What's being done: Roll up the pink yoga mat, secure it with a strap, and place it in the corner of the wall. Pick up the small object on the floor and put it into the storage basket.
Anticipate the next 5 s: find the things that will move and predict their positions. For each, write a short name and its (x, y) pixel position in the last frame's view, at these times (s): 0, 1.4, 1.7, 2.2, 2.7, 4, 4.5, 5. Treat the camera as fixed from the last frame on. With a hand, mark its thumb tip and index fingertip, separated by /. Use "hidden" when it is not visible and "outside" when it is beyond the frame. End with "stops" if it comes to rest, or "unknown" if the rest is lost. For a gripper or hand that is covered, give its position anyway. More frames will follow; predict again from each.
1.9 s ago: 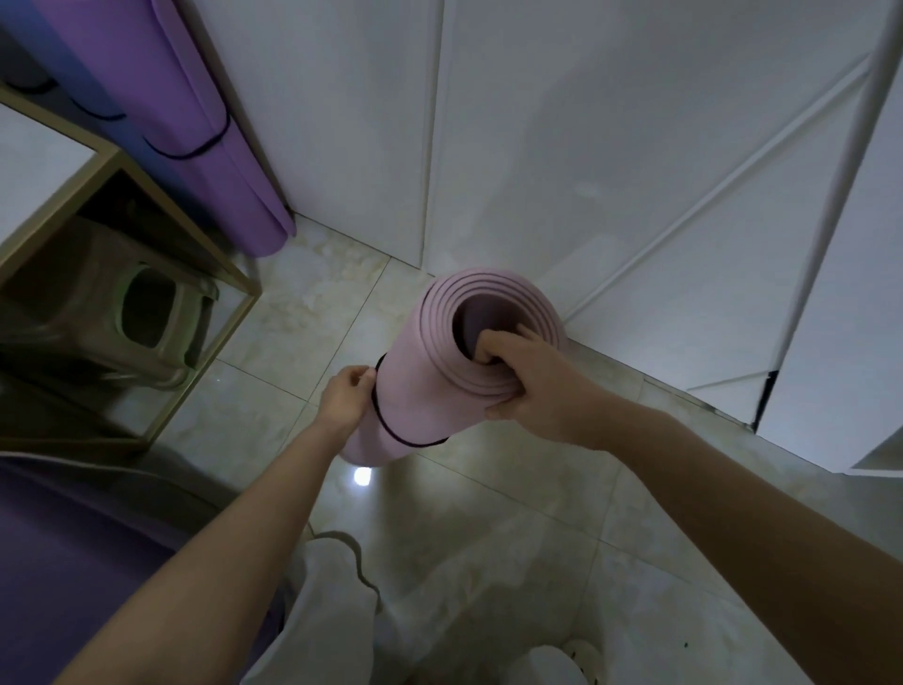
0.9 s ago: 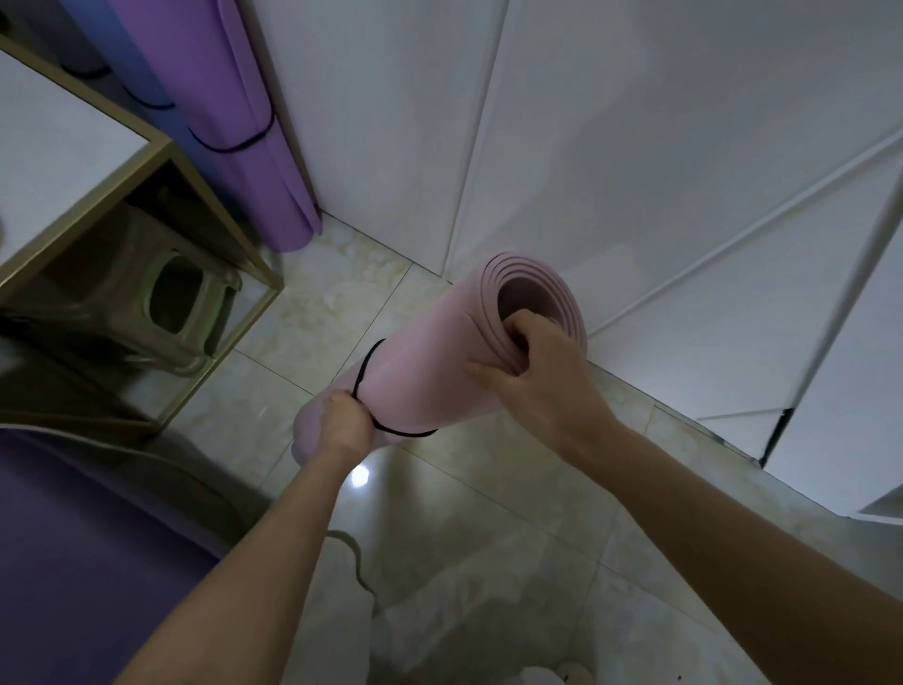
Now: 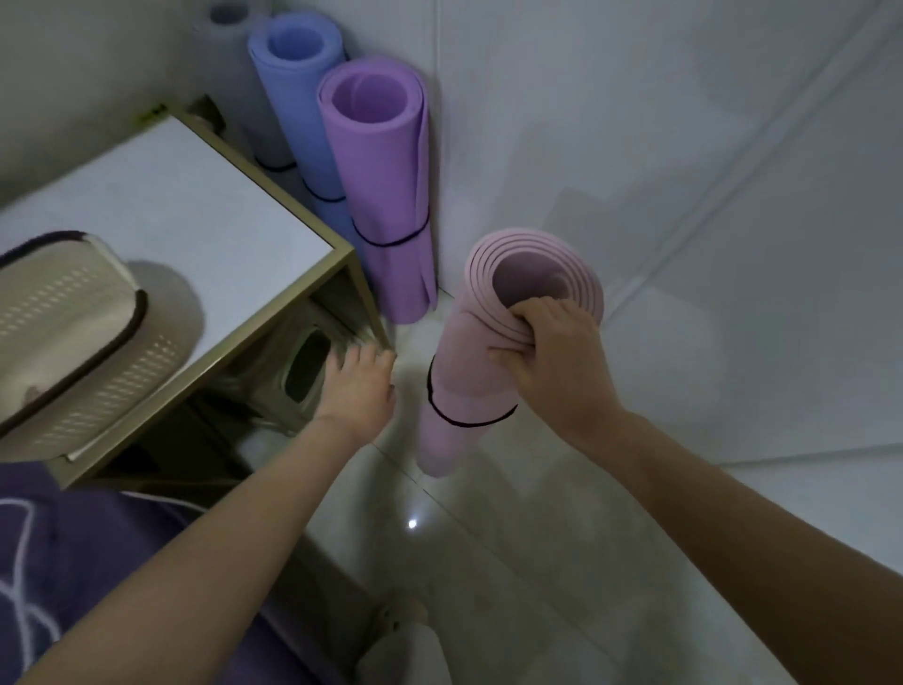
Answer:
pink rolled yoga mat: (477, 360) (444, 236) (447, 236) (447, 236) (447, 236) hidden hidden hidden
black elastic strap: (463, 422) (440, 289) (445, 285) (445, 285) hidden hidden hidden hidden
left hand: (393, 377)/(393, 343) (320, 300)/(317, 247) (353, 316)/(348, 267) (544, 487)/(531, 476) (649, 672)/(655, 647) outside outside outside
right hand: (494, 354)/(513, 326) (467, 225)/(466, 166) (499, 247)/(499, 200) (708, 527)/(706, 505) outside outside outside outside

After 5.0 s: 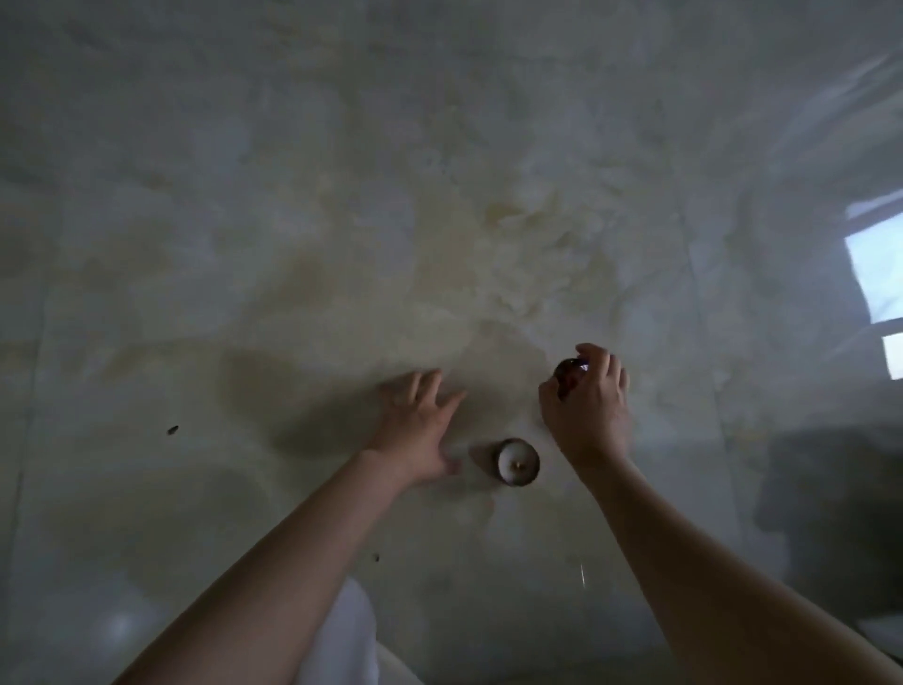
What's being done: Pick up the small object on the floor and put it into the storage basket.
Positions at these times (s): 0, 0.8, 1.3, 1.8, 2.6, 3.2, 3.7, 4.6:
small round candle tin: (516, 462) (457, 404) (341, 364) (308, 419) (119, 529) outside outside hidden
red patterned tin lid: (570, 374) (510, 356) (337, 356) (294, 421) (55, 567) outside hidden hidden
small green tube: (521, 380) (521, 380) (521, 380) (521, 380) (199, 517) outside outside hidden
left hand: (460, 462)/(461, 382) (455, 432)/(437, 388) (361, 386)/(334, 339) (337, 439)/(325, 385) (177, 527)/(131, 469) outside outside unknown
right hand: (553, 379)/(582, 347) (485, 370)/(512, 329) (346, 377)/(356, 320) (388, 367)/(415, 328) (122, 514)/(154, 474) outside outside unknown

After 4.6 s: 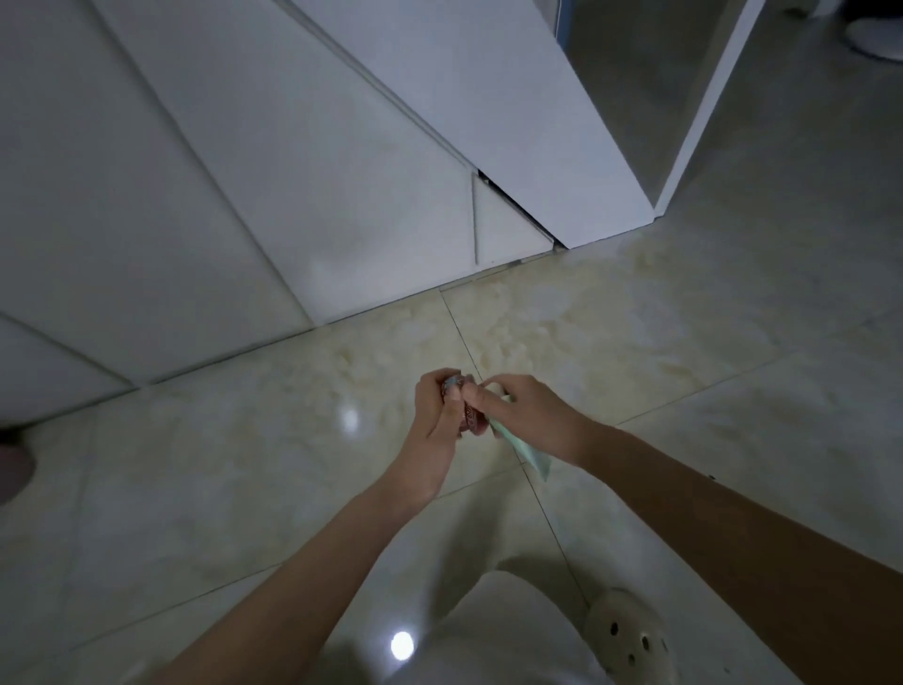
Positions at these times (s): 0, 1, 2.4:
small round candle tin: (460, 400) (77, 477) hidden
red patterned tin lid: (473, 407) (82, 468) hidden
small green tube: (519, 442) (123, 354) hidden
left hand: (456, 380)/(466, 383) (83, 484)/(75, 452) unknown
right hand: (457, 383)/(467, 416) (161, 371)/(139, 336) unknown

